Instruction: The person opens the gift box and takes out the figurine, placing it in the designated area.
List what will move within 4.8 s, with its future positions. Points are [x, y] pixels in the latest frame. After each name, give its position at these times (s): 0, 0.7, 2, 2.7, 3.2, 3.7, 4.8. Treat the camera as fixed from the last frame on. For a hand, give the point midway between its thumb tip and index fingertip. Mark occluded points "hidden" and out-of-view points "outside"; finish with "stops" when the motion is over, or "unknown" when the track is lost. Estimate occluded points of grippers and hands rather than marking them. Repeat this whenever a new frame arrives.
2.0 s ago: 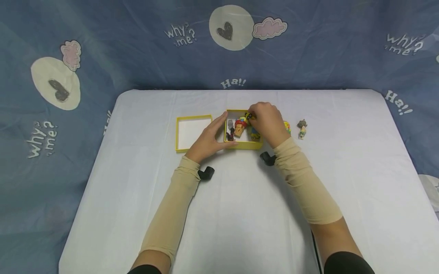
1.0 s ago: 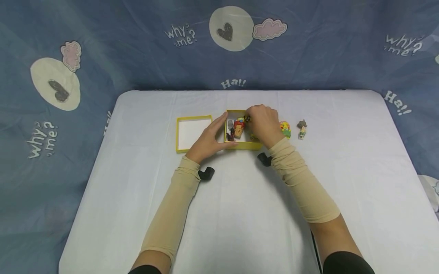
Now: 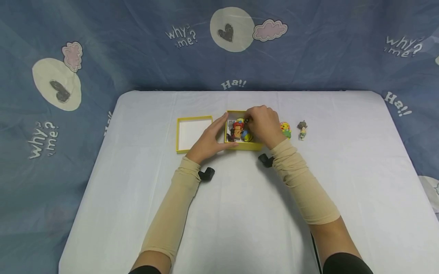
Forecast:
yellow minion figurine in brown outfit: [247, 121] [248, 121] [277, 116] [299, 116] [312, 119] [317, 125] [318, 131]
right hand: [239, 120] [239, 120] [269, 113] [291, 112] [304, 115] [308, 121] [309, 127]

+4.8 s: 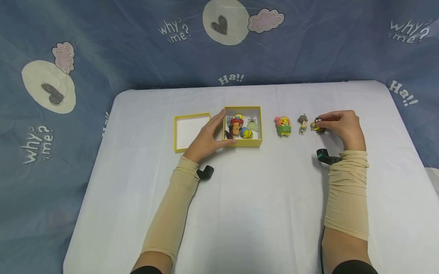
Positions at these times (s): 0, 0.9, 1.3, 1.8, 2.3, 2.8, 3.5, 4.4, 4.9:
right hand: [309, 121] [309, 121] [313, 116] [305, 110] [278, 112] [257, 116] [236, 120] [229, 122] [228, 123]

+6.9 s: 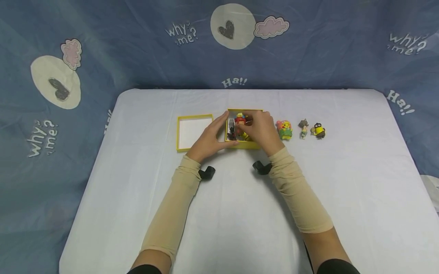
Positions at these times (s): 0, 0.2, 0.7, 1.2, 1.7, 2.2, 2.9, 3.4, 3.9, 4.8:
red-haired head figurine with colorful hat: [240, 123] [242, 122] [247, 121] [255, 119] [270, 113] [285, 110] [309, 111] [321, 115] [329, 118] [332, 125]
right hand: [231, 120] [233, 119] [238, 119] [247, 116] [262, 112] [276, 108] [299, 108] [312, 112] [319, 114] [322, 121]

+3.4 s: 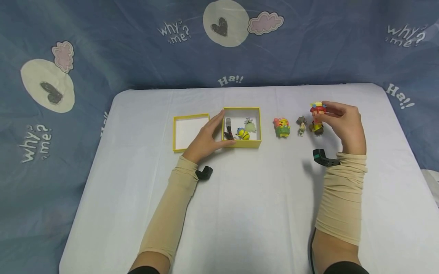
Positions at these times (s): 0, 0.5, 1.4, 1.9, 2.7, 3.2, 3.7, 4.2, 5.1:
red-haired head figurine with colorful hat: [318, 112] [326, 115] [329, 121] stops
right hand: [309, 109] [317, 111] [320, 118] [324, 118] [322, 118] [328, 114] [325, 107] [309, 103] [257, 112]

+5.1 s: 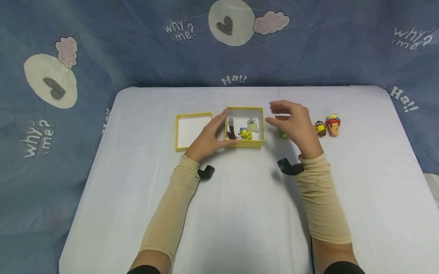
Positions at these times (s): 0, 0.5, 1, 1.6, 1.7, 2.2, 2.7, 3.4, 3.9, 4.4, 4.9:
yellow minion figurine in blue overalls: [246, 134] [246, 134] [246, 134] [244, 132] [244, 132] [244, 132] [242, 131] [243, 124] [253, 120] [256, 116] [253, 121]
right hand: [261, 112] [242, 122] [236, 129] [236, 132] [237, 132] [237, 133] [236, 133] [234, 124] [245, 120] [248, 117] [242, 123]

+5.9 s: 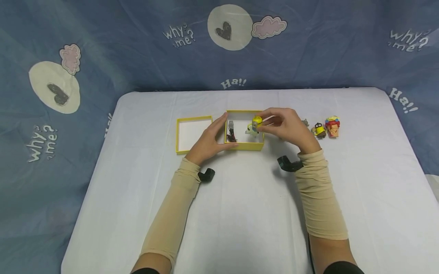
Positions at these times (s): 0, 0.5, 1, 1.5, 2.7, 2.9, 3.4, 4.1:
yellow minion figurine in blue overalls: [257, 124] [271, 135] [283, 148] [286, 153] stops
right hand: [250, 124] [264, 133] [277, 147] [281, 150] [284, 154] [284, 154] [285, 149] [263, 130]

